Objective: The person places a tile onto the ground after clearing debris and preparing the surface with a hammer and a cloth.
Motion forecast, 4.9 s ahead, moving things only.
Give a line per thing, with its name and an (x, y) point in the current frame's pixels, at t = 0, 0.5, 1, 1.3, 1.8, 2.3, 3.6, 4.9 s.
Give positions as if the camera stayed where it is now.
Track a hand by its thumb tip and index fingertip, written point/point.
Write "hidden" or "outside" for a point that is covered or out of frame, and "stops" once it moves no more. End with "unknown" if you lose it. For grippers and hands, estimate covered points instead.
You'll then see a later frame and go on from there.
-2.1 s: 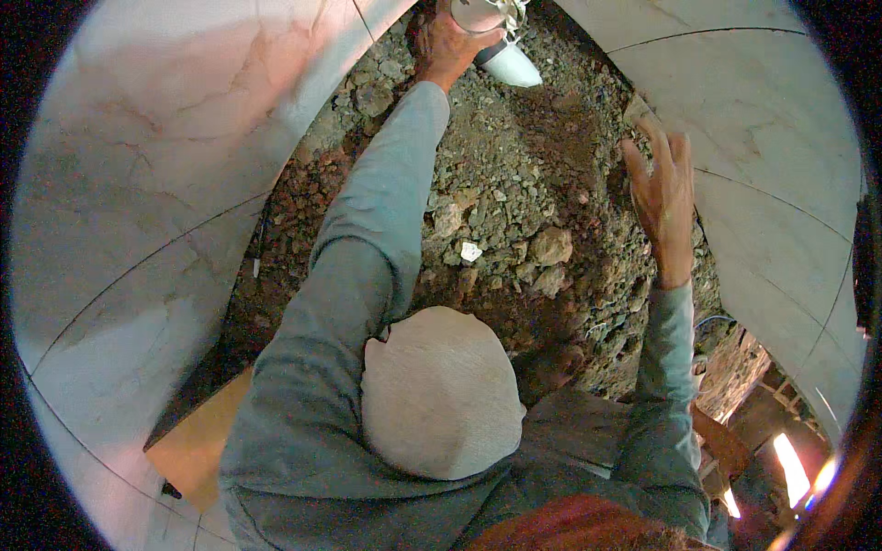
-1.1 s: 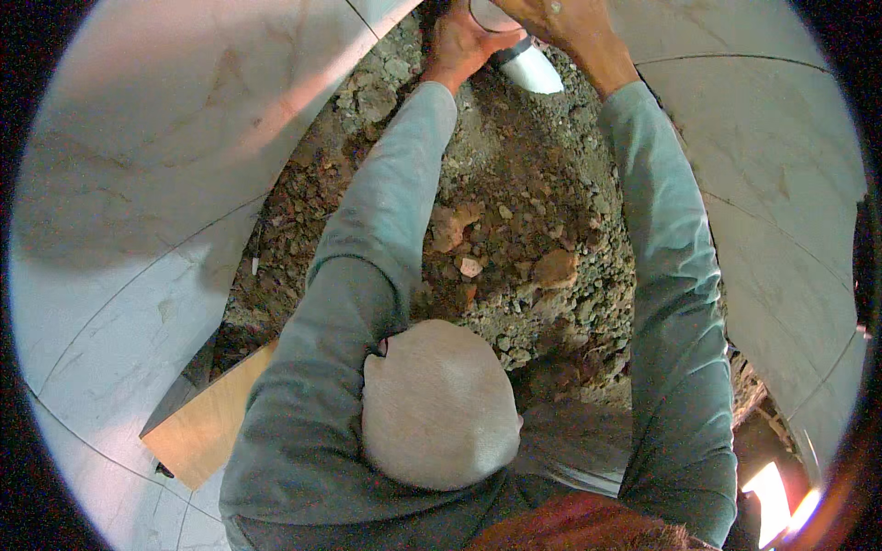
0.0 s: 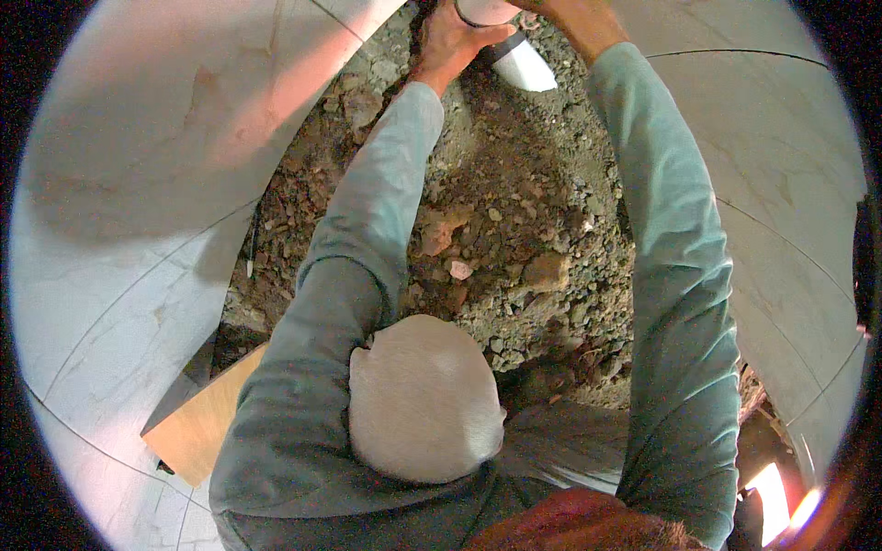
short white PVC pipe piece: (485, 11) (475, 13) (472, 15) (493, 9) (711, 309) stops
left hand: (514, 23)/outside (510, 26)/outside (500, 38)/outside (526, 33)/outside outside (468, 6)/outside (449, 4)/outside (412, 1)/(441, 3)
right hand: outside outside outside outside (705, 258)/(714, 223) (506, 50)/(503, 25) (476, 11)/(473, 11) (578, 74)/(561, 46)

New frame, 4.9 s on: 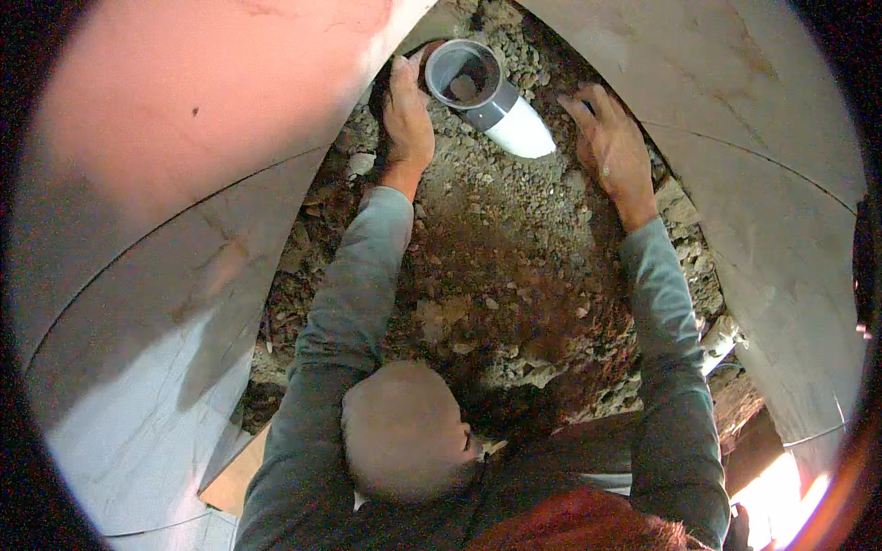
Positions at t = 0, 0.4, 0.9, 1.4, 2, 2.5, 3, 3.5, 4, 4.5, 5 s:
short white PVC pipe piece: (717, 347) (717, 347) (717, 347) (717, 347) (717, 347) (717, 347) (717, 347) (705, 341) (665, 393) (593, 471) (589, 463)
white cloth: (730, 331) (730, 331) (730, 331) (730, 331) (730, 331) (730, 331) (730, 331) (723, 294) (676, 329) (603, 418) (581, 423)
left hand: (396, 60)/(430, 48) (405, 67)/(407, 55) (435, 66)/(438, 64) (475, 85)/(445, 68) (366, 193)/(367, 172) (373, 184)/(370, 163) (373, 164)/(372, 139) (343, 170)/(338, 145) (542, 360)/(560, 330) (585, 466)/(611, 424) (598, 461)/(594, 419)
right hand: (589, 128)/(571, 96) (569, 119)/(559, 96) (557, 100)/(554, 84) (560, 110)/(557, 79) (551, 113)/(547, 89) (555, 223)/(550, 203) (744, 338)/(756, 323) (699, 311)/(731, 296) (657, 382)/(689, 342) (574, 463)/(609, 399) (573, 472)/(595, 415)

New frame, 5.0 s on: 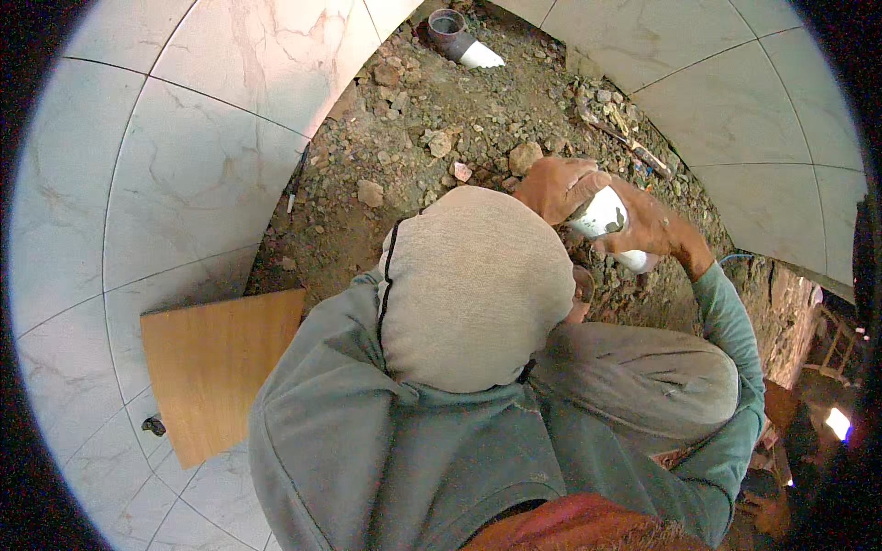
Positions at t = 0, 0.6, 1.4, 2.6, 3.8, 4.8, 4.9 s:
short white PVC pipe piece: (613, 229) (641, 175) (701, 319) hidden hidden hidden hidden
white cloth: (584, 200) (510, 127) (566, 133) (450, 129) (450, 27) (443, 27) (438, 26)
left hand: (608, 184)/(592, 184) (456, 71)/(453, 82) (556, 154)/(559, 165) (420, 124)/(454, 106) (367, 141)/(356, 125) stops
right hand: (604, 251)/(590, 179) (652, 211)/(658, 155) (556, 118)/(552, 97) (450, 164)/(418, 85) (457, 34)/(452, 15) (446, 27)/(439, 20) (442, 27)/(439, 20)

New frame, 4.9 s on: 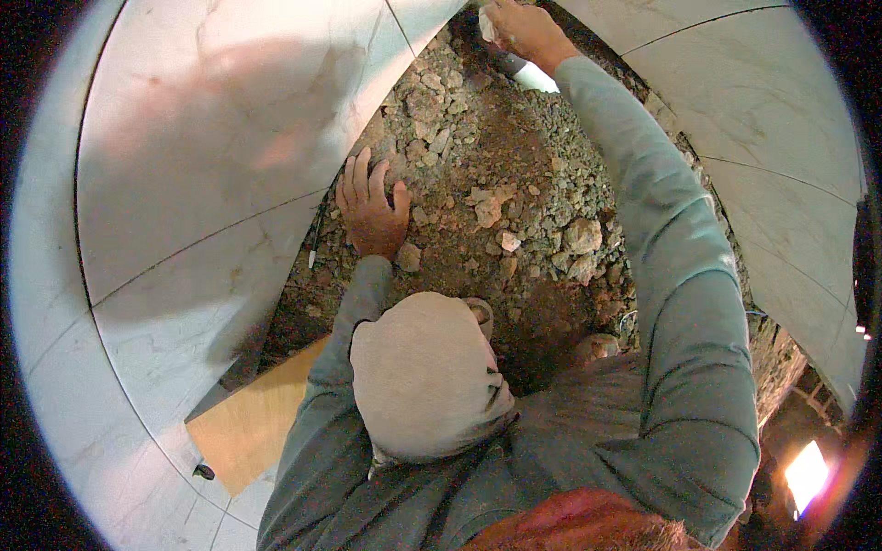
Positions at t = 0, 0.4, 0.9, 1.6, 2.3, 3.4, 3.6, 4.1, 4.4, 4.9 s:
white cloth: (488, 22) (485, 16) (490, 22) (500, 19) (478, 22) (496, 29) (500, 32) (495, 34) (513, 29) (513, 29)
left hand: (397, 184)/(385, 164) (397, 180)/(385, 161) (397, 184)/(383, 164) (404, 176)/(394, 158) (391, 184)/(380, 165) (398, 177)/(389, 158) (400, 178)/(392, 159) (387, 183)/(375, 163) (397, 171)/(387, 155) (460, 172)/(460, 149)
right hand: (493, 25)/(490, 15) (484, 24)/outside (492, 26)/(498, 18) (511, 27)/(482, 21) (477, 34)/(479, 10) (521, 16)/(517, 4) (521, 23)/(520, 20) (510, 25)/(509, 26) (649, 167)/(656, 141) (647, 254)/(656, 252)

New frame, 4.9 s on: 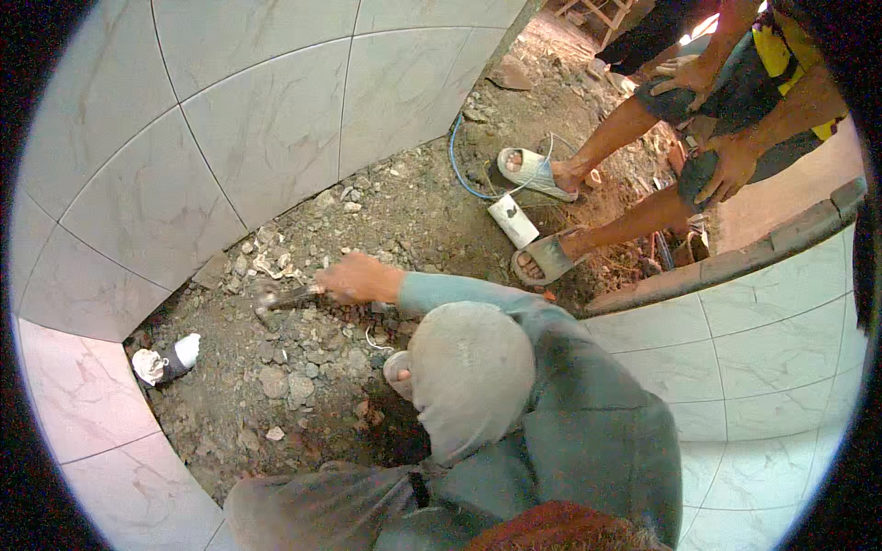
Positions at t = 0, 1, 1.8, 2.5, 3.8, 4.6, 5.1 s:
hammer: (294, 295) (262, 306) (331, 348) (375, 238) hidden hidden hidden
left hand: (246, 425)/(230, 419) (287, 452)/(263, 448) (285, 454)/(267, 448) (244, 391)/(211, 395) (209, 429)/(186, 436) stops
right hand: (332, 291)/(332, 281) (276, 310)/(279, 293) (353, 346)/(354, 332) (380, 268)/(384, 250) (224, 311)/(201, 285) (263, 355)/(246, 350) (199, 340)/(186, 333)

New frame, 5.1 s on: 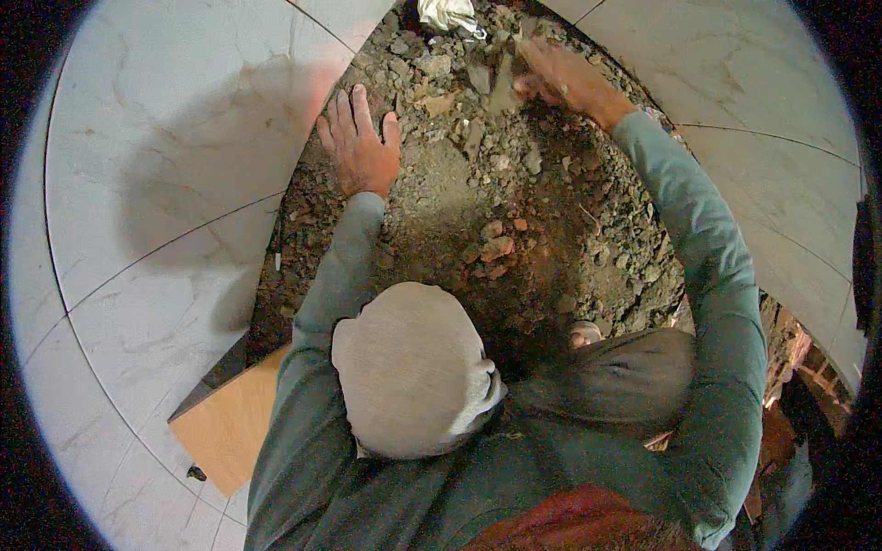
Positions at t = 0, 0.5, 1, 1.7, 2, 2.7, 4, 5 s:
hammer: hidden hidden hidden hidden hidden hidden (678, 289) (649, 217)
left hand: (391, 116)/(360, 88) (399, 116)/(366, 86) (393, 118)/(360, 89) (391, 115)/(365, 86) (395, 113)/(370, 83) (392, 113)/(371, 83) (406, 48)/(395, 34) (382, 184)/(373, 151)
right hand: (518, 74)/(518, 52) (541, 55)/(555, 39) (445, 10)/outside (481, 57)/(479, 13) (487, 29)/outside (539, 46)/(520, 29) (656, 313)/(675, 303) (652, 234)/(656, 229)

